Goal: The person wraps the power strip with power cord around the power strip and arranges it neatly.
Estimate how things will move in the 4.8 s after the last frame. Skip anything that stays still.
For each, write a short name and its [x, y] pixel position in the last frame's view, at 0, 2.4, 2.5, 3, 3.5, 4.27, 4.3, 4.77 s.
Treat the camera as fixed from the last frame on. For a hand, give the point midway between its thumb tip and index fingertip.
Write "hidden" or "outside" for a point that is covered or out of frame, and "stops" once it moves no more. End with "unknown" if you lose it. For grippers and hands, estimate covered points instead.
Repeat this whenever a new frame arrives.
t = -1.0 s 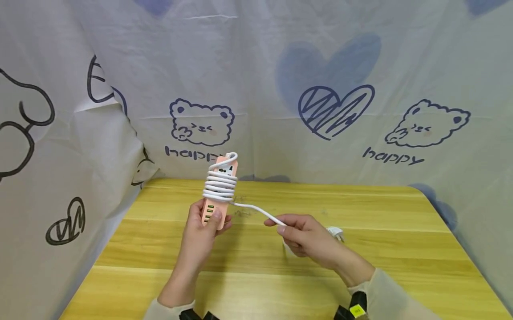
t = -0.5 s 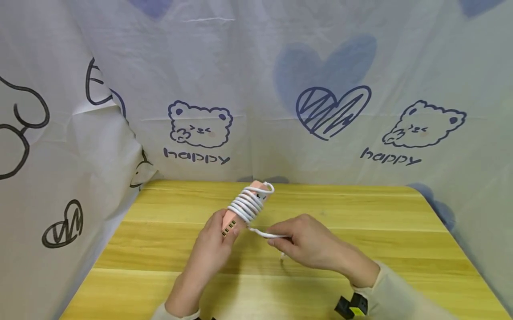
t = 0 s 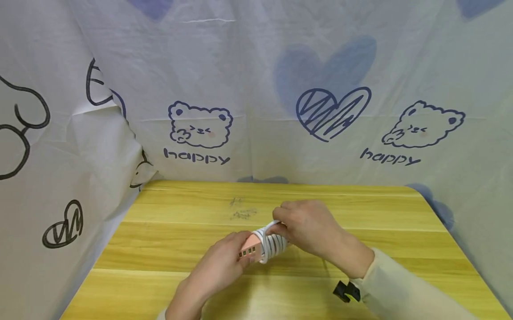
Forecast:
pink power strip with white cord: [267, 245] [263, 216] [256, 208] [240, 198] [239, 198] [228, 196] [230, 197] [258, 221]
left hand: [253, 244] [257, 230] [254, 224] [238, 215] [235, 215] [226, 211] [227, 212] [244, 231]

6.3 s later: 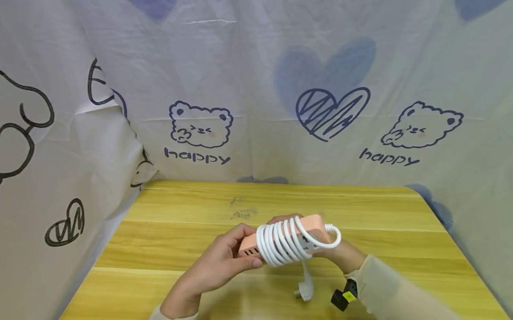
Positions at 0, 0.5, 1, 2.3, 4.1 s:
pink power strip with white cord: [284, 241] [280, 229] [271, 214] [253, 213] [277, 229]
left hand: [262, 245] [261, 237] [254, 224] [239, 220] [256, 223]

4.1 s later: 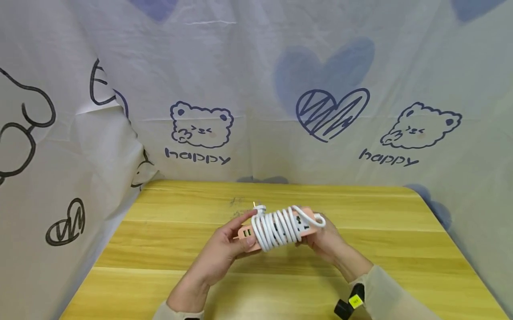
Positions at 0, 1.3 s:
pink power strip with white cord: [277, 228] [287, 255]
left hand: [256, 222] [272, 261]

